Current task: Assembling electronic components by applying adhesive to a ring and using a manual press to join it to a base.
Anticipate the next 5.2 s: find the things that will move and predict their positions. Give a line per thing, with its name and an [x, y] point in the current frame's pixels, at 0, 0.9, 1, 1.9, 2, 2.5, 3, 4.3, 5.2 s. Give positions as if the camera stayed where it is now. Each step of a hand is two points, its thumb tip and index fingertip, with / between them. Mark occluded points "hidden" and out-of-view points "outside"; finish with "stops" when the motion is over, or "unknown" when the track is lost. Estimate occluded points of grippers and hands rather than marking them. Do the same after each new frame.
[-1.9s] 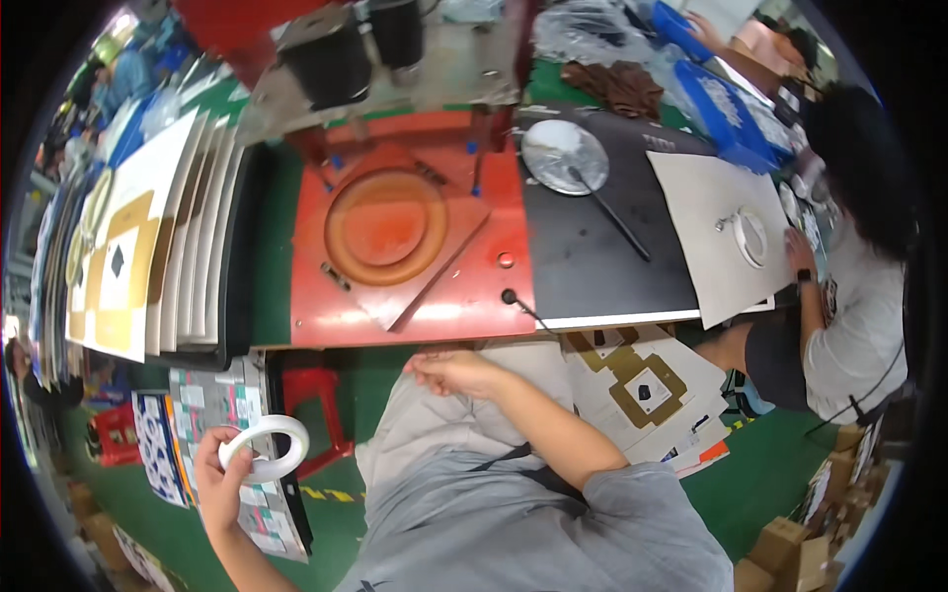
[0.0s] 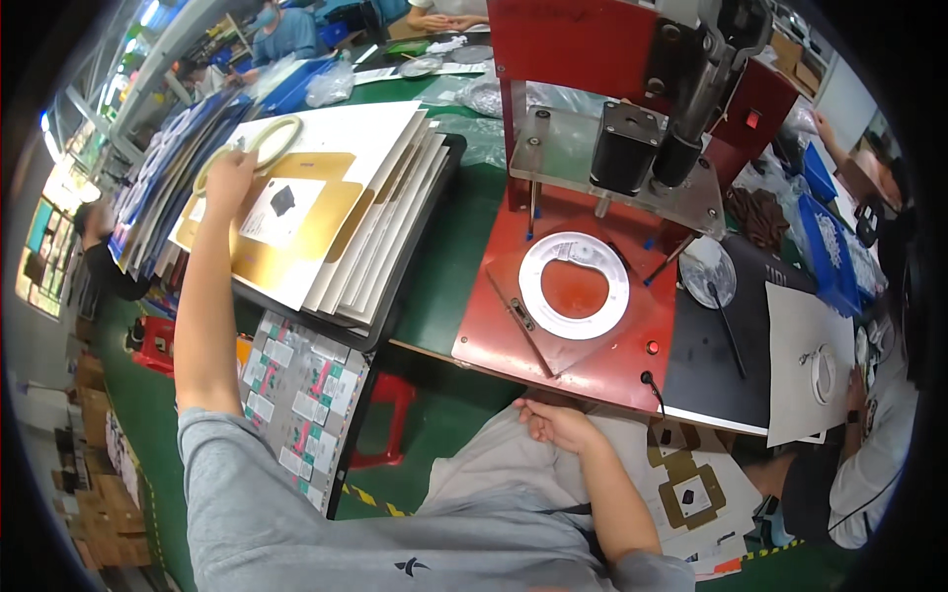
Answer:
translucent toothed ring with clasp: [267, 144] [530, 429] [546, 439] [613, 451] [614, 454] [628, 427] [622, 419] [581, 417] [570, 442]
black applicator brush: [727, 329] [727, 329] [727, 329] [727, 329] [727, 329] [727, 329] [727, 329] [741, 305] [617, 377]
left hand: [256, 151]/[246, 158] [471, 411]/[466, 377] [492, 430]/[485, 388] [557, 456]/[567, 428] [560, 467]/[574, 434] [560, 434]/[571, 401] [559, 425]/[574, 396] [504, 381]/[532, 360] [494, 384]/[513, 356]
right hand: [529, 399]/[515, 407] [549, 440]/[532, 436] [567, 441]/[552, 446] [676, 434]/[660, 456] [677, 436]/[659, 454] [662, 431]/[681, 378] [688, 430]/[713, 348] [760, 341]/[753, 333] [691, 412]/[674, 386]

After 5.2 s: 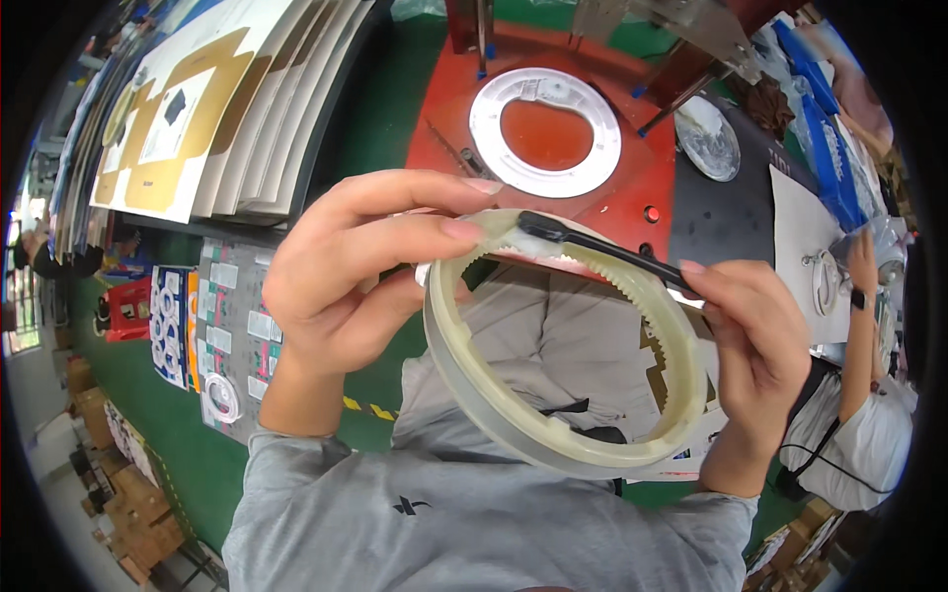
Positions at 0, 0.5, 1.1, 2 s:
translucent toothed ring with clasp: [563, 343] [595, 364] [500, 292] [560, 136]
black applicator brush: [622, 255] [707, 396] [729, 196] [766, 236]
left hand: [450, 267]/[473, 224] [523, 350]/[564, 340] [400, 272]/[420, 232] [478, 130]/[458, 128]
right hand: [717, 311]/[701, 274] [759, 442]/[745, 396] [739, 233]/[745, 221] [507, 198]/[544, 174]

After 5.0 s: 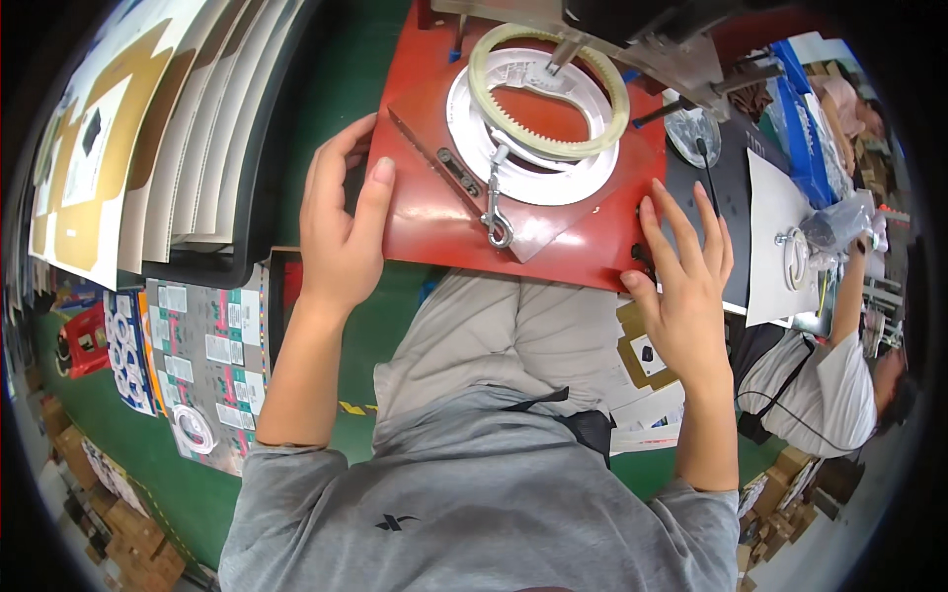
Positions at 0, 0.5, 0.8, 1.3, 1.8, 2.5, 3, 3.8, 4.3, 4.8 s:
translucent toothed ring with clasp: [548, 92] [546, 92] [534, 91] [538, 93] [545, 97] [554, 110] [541, 119] [539, 126] [545, 128] [553, 120]
left hand: [388, 166]/[374, 125] [492, 173]/[502, 146] [516, 167]/[527, 152] [469, 169]/[477, 154] [478, 173]/[474, 160] [463, 210]/[499, 170] [462, 184]/[462, 148] [475, 107]/[484, 83] [481, 99]/[484, 71] [489, 92]/[469, 55]
right hand: [628, 272]/[649, 209] [625, 174]/[625, 133] [581, 157]/[576, 133] [570, 165]/[560, 140] [570, 164]/[564, 142] [560, 186]/[558, 162] [540, 191]/[536, 165] [566, 147]/[584, 99] [556, 106]/[582, 59] unknown

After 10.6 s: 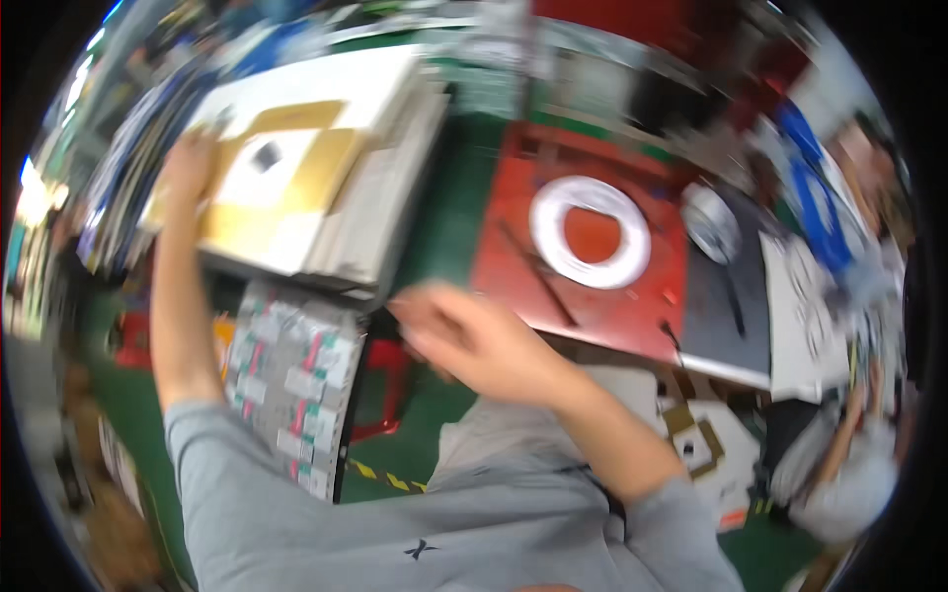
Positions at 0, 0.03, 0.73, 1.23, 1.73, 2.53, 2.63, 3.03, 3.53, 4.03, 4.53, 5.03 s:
black applicator brush: [732, 289] [732, 289] [732, 289] [732, 289] [732, 289] [732, 289] [732, 289] [732, 289] [732, 289] [732, 289] [732, 289] [736, 268]
translucent toothed ring with clasp: [207, 133] [211, 129] [207, 139] [202, 154] [584, 436] [557, 404] [556, 407] [609, 415] [661, 408] [673, 405] [657, 388] [608, 367]
white and gold printed cardboard sheet: [284, 155] [284, 155] [265, 132] [578, 305] [660, 504] [675, 459] [672, 462] [679, 447] stops
left hand: [210, 132]/[202, 132] [208, 137]/[201, 134] [205, 123]/[198, 132] [128, 186]/[146, 175] [572, 427]/[557, 424] [546, 377]/[544, 392] [555, 378]/[551, 395] [573, 376]/[586, 380] [606, 413]/[623, 368] [598, 412]/[620, 377] [580, 390]/[593, 357] [552, 369]/[553, 336]
right hand: [413, 341]/[406, 319] [396, 300]/[392, 279] [288, 129]/[273, 129] [660, 403]/[650, 365] outside/[668, 584] [688, 523]/[693, 522] [685, 525]/[694, 525] [636, 443]/[628, 434] [704, 410]/[689, 448] [745, 375]/[693, 424] [721, 357]/[681, 382] [737, 286]/[741, 287]

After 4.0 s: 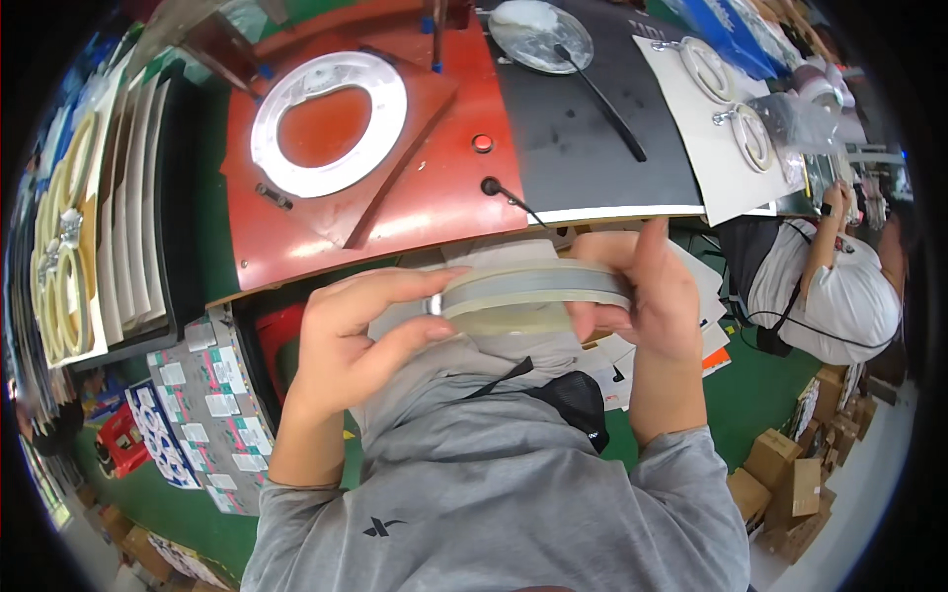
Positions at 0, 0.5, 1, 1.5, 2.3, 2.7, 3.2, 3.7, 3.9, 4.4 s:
black applicator brush: [603, 104] [603, 104] [603, 78] [589, 51] [564, 205] [479, 218] [590, 370] [607, 80] [601, 90] [593, 103]
translucent toothed ring with clasp: [533, 299] [501, 281] [451, 261] [447, 273] [466, 335] [412, 368] [452, 373] [393, 332] [353, 293] [348, 131]
left hand: [437, 337]/[444, 283] [407, 316]/[404, 267] [379, 296]/[363, 257] [377, 302]/[363, 263] [320, 303]/[313, 252] [262, 324]/[251, 285] [394, 389]/[404, 367] [287, 337]/[274, 292] [256, 314]/[240, 264] [288, 147]/[264, 150]
right hand: [638, 225]/[579, 318] [582, 206]/[531, 263] [612, 98]/[620, 98] [604, 58]/[606, 60] [633, 227]/[611, 199] [597, 249]/[557, 207] [656, 352]/[613, 290] [632, 103]/[627, 94] [625, 108]/[626, 97] [328, 210]/[327, 164]

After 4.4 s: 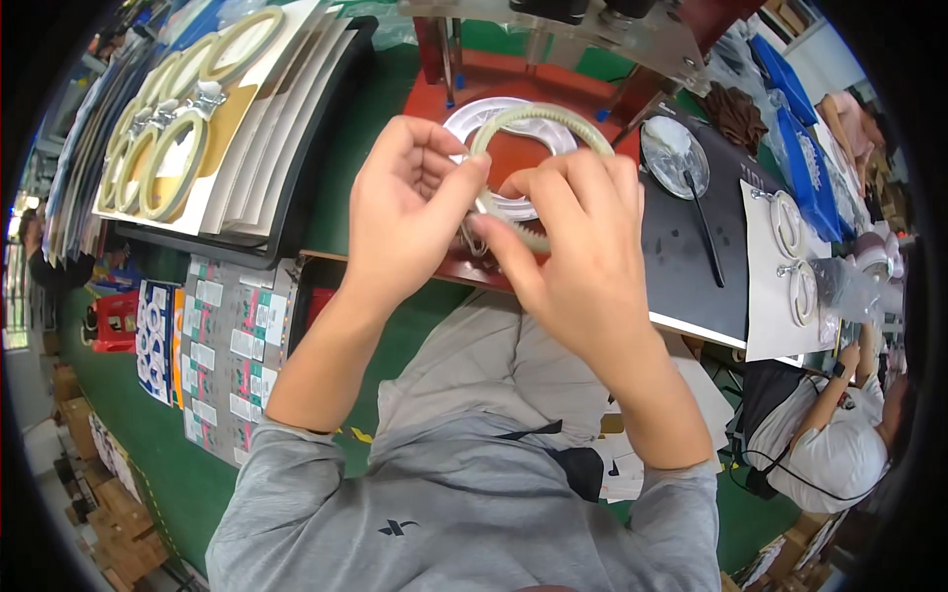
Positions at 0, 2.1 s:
translucent toothed ring with clasp: [541, 178] [526, 138]
left hand: [484, 161]/[457, 150] [579, 178]/[561, 140]

